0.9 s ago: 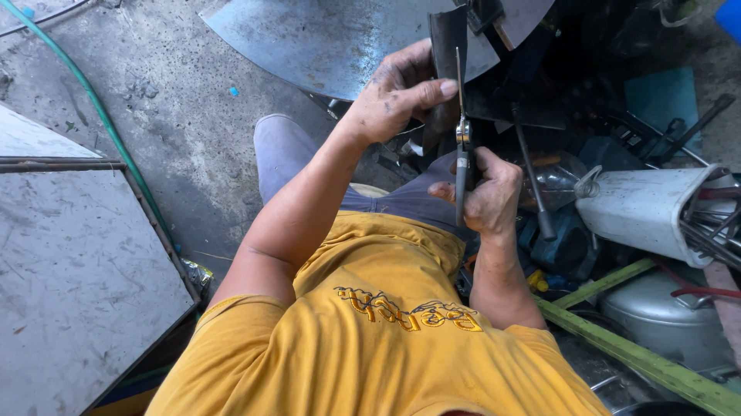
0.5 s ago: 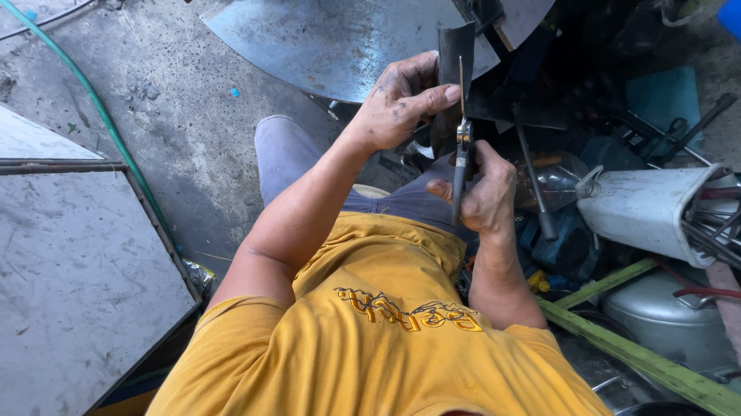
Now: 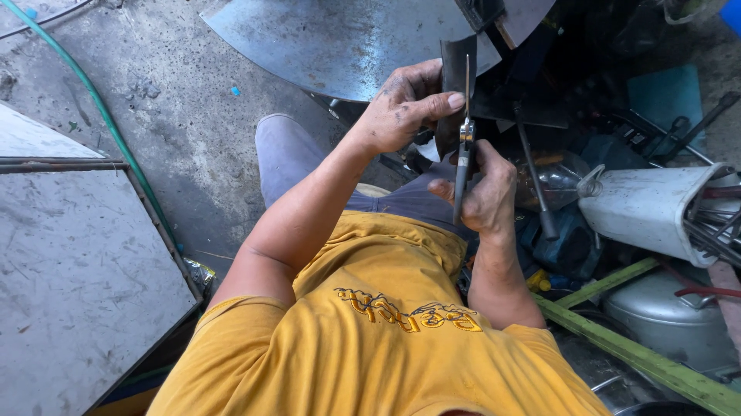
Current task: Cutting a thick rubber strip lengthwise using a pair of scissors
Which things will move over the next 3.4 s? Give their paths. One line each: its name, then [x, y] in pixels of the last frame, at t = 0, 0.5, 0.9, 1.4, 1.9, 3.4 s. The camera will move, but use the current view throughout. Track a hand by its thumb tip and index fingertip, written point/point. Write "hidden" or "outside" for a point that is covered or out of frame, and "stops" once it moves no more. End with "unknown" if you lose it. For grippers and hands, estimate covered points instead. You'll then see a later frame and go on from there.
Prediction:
black rubber strip: [454, 88] [449, 98] [451, 105] [453, 113] [448, 105] [452, 125]
left hand: [462, 99]/[450, 102] [458, 81]/[450, 82] [462, 90]/[449, 95] [466, 100]/[453, 103] [459, 76]/[444, 83] [470, 101]/[459, 104]

